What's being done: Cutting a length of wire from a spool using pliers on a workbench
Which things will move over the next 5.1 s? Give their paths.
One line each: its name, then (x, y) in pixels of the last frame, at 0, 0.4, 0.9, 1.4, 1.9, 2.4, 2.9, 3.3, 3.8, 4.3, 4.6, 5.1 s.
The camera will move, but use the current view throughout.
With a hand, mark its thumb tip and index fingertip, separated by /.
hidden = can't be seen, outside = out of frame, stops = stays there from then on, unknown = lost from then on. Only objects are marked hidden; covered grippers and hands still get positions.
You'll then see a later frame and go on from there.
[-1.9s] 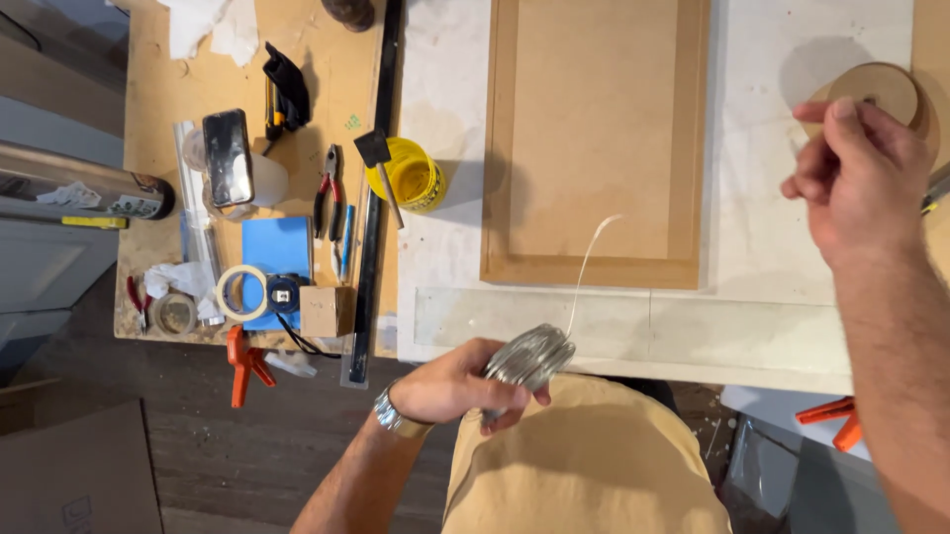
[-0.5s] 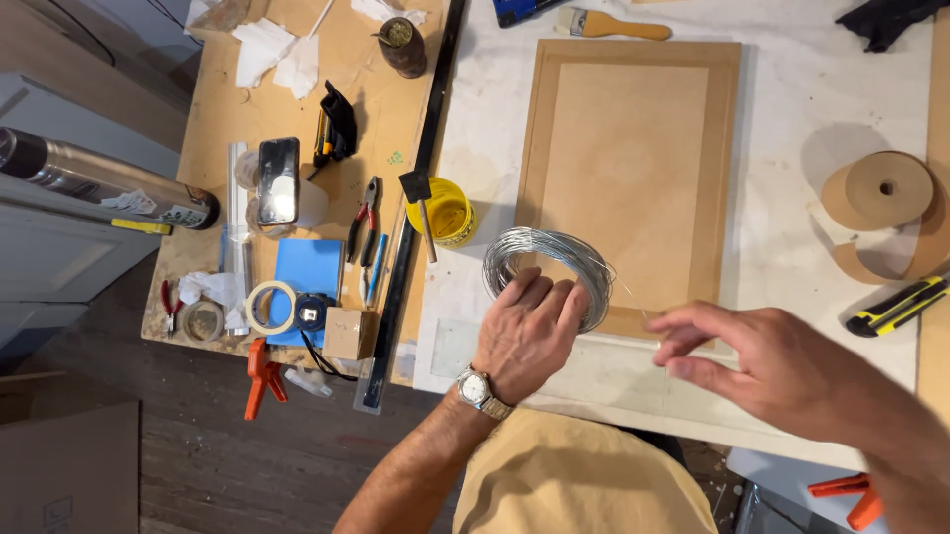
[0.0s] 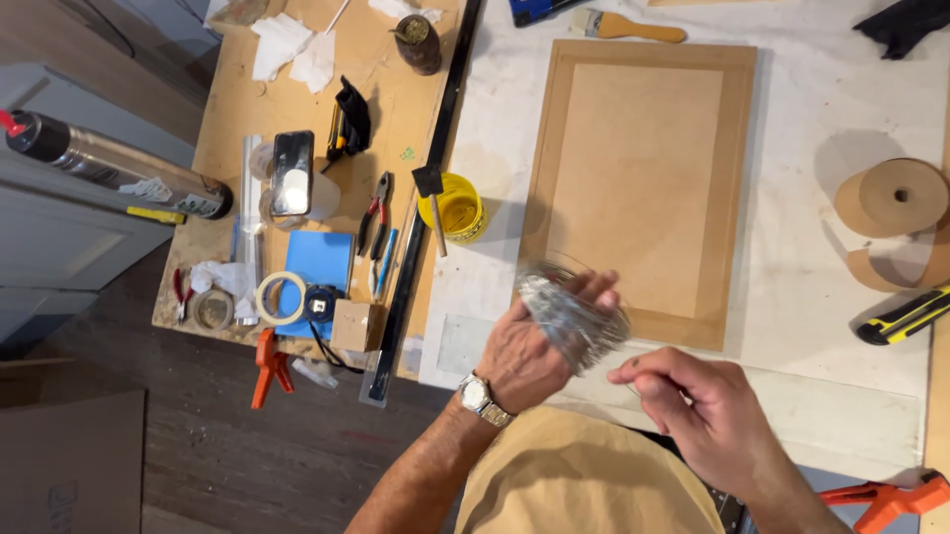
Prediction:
coil of silver wire: (573, 316) (604, 343) (579, 328) (563, 312) (571, 323) (553, 315) (564, 326) (554, 332) (554, 332) (577, 326) (581, 318) (586, 303)
left hand: (590, 329)/(613, 291) (639, 438)/(645, 324) (538, 314)/(575, 338) (580, 341)/(607, 374) (607, 379)/(616, 396) (587, 355)/(600, 358) (601, 377)/(615, 379) (608, 396)/(614, 389) (618, 406)/(614, 383) (664, 417)/(609, 372) (654, 402)/(607, 362) (671, 380)/(613, 346)
right hand: (641, 378)/(615, 379) (625, 410)/(633, 416) (606, 416)/(603, 402) (597, 405)/(600, 403) (608, 409)/(622, 423) (626, 404)/(622, 401) (607, 406)/(612, 415) (610, 412)/(621, 408) (611, 417)/(609, 422) (645, 411)/(616, 436) (640, 405)/(632, 423) (661, 391)/(647, 412)

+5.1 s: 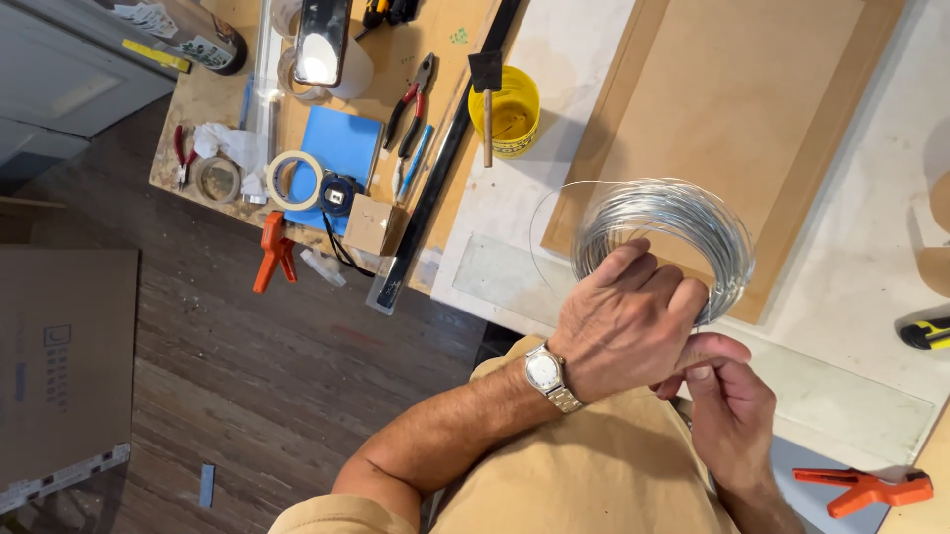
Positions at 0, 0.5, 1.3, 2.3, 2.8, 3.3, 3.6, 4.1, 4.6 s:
coil of silver wire: (661, 252) (622, 271) (577, 255) (547, 254) (415, 175) (583, 212) (664, 224) (621, 224) (632, 256)
left hand: (746, 356)/(677, 305) (539, 240)/(552, 328) (460, 208)/(503, 294) (465, 223)/(474, 295) (342, 165)/(361, 221) (522, 198)/(557, 261) (619, 219)/(644, 272) (619, 280)/(663, 270) (668, 335)/(699, 301)
right hand: (698, 358)/(675, 374) (753, 288)/(713, 274) (774, 275)/(758, 295) outside unknown

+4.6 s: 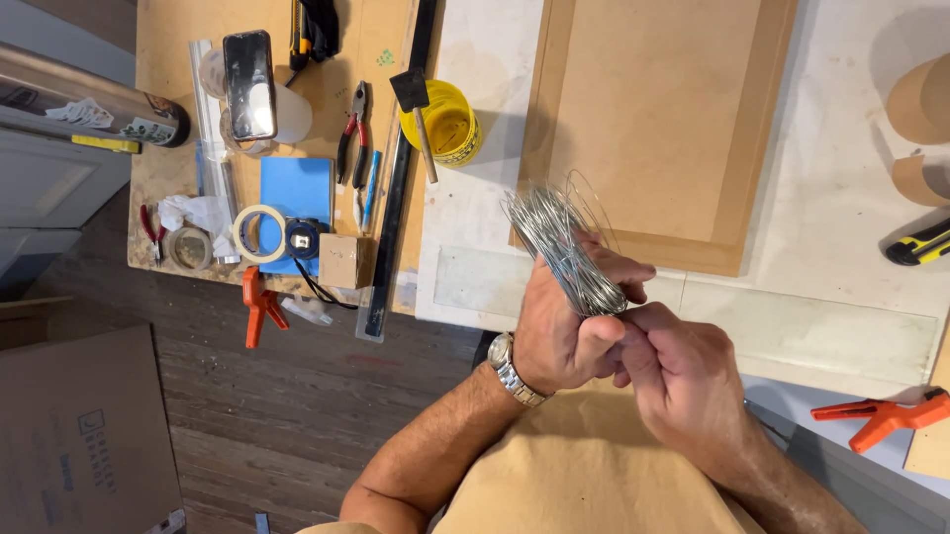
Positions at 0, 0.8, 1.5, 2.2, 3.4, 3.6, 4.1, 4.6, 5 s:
coil of silver wire: (567, 252) (583, 276) (565, 257) (556, 344) (559, 339) (584, 331) (685, 264) outside outside
left hand: (608, 328)/(648, 280) (665, 361)/(675, 300) (602, 296)/(616, 323) (546, 329)/(534, 381) (552, 333)/(523, 380) (567, 333)/(529, 379) (647, 310)/(619, 320) (830, 11)/(849, 9) (597, 230)/(607, 214)
right hand: (627, 327)/(619, 346) (658, 347)/(648, 363) (644, 329)/(644, 331) (699, 239)/(709, 170) (773, 209)/(809, 115) (664, 298)/(627, 293) unknown

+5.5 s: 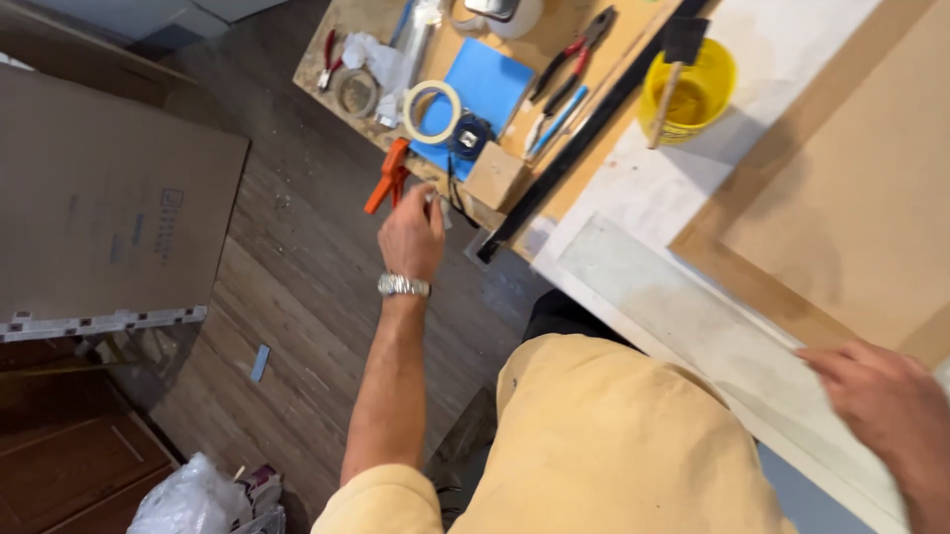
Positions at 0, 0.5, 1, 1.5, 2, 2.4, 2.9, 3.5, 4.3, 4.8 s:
small red-handled needle-nose pliers: (330, 61) (330, 61) (326, 65) (361, 111) (843, 373) (883, 389) (904, 413) (927, 440) outside outside
left hand: (434, 201)/(434, 195) (339, 101)/(337, 101) (326, 85)/(309, 78) (365, 138)/(365, 120) (810, 356)/(826, 349) (828, 361)/(841, 355) (806, 386)/(809, 377) (689, 263)/(691, 263) (655, 182)/(652, 180) (646, 179)/(641, 177)

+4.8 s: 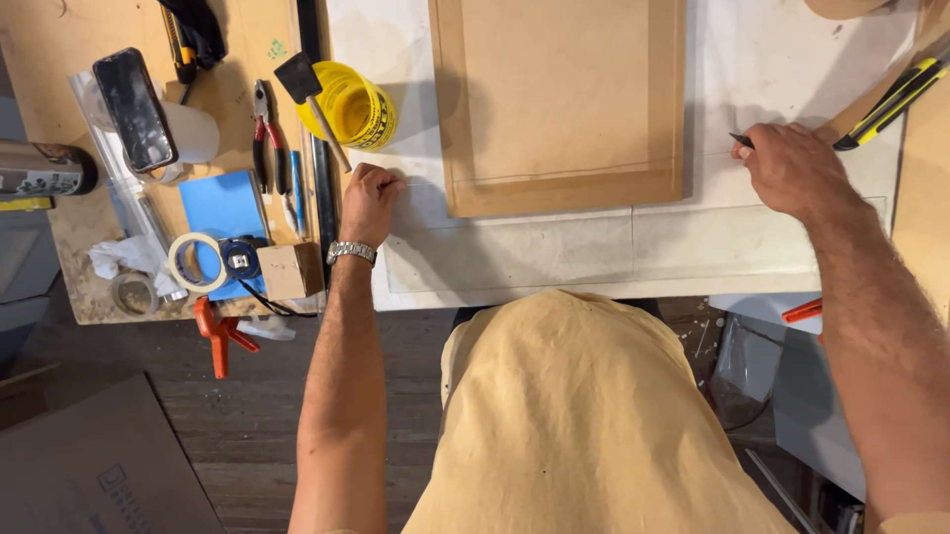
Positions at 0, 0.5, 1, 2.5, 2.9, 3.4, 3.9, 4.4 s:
small red-handled needle-nose pliers: (745, 142) (751, 162) (727, 176) (738, 196) (787, 220) (801, 207) (696, 222) (637, 228)
cut length of thin wire: hidden hidden hidden (710, 184) (710, 172) (671, 188) (648, 217) (592, 219)
left hand: (399, 182)/(396, 183) (438, 223)/(422, 223) (715, 187)/(708, 174) (744, 188)/(738, 191) (757, 193)/(761, 192) (764, 233)/(762, 232) (660, 211)/(658, 222) (604, 215)/(599, 220)
right hand: (742, 148)/(752, 152) (743, 175)/(745, 171) (725, 175)/(732, 171) (729, 202)/(739, 228) (768, 218)/(758, 230) (764, 216)/(753, 219) (680, 217)/(684, 213) (627, 226)/(639, 225)

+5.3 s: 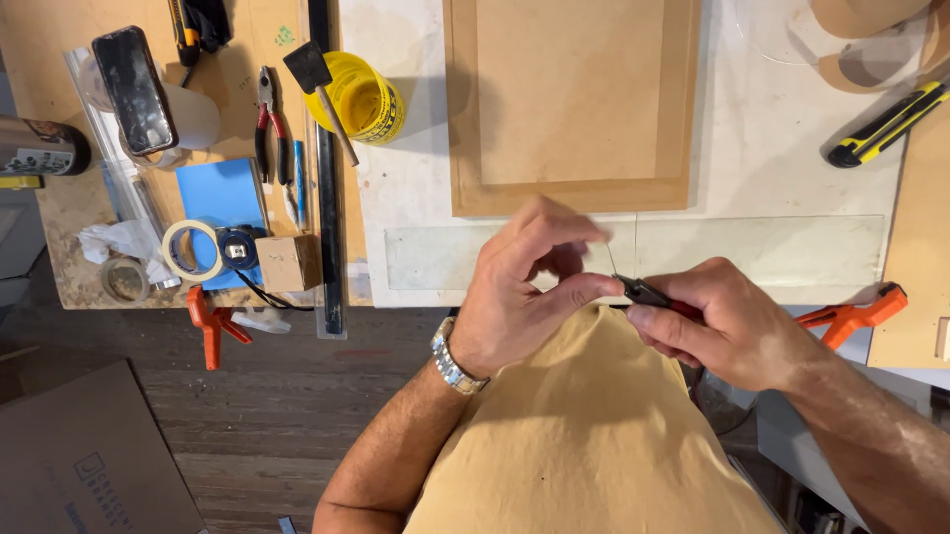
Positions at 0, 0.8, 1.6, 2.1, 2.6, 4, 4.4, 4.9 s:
small red-handled needle-nose pliers: (656, 300) (650, 315) (653, 337) (648, 346) (659, 326) (665, 311) (661, 320) (656, 318)
cut length of thin wire: (612, 276) (613, 295) (626, 323) (631, 340) (648, 316) (639, 298) stops
left hand: (619, 285)/(603, 259) (620, 305)/(614, 289) (618, 316)/(629, 306) (630, 328)/(630, 322) (635, 324)/(638, 304) (615, 311)/(627, 282) (624, 312)/(620, 298) (619, 317)/(622, 295)
right hand: (630, 311)/(663, 343) (633, 321)/(661, 344) (650, 353)/(668, 395) (651, 367)/(662, 409) (647, 341)/(643, 375) (649, 311)/(662, 339) (644, 320)/(660, 348) (648, 324)/(650, 361)

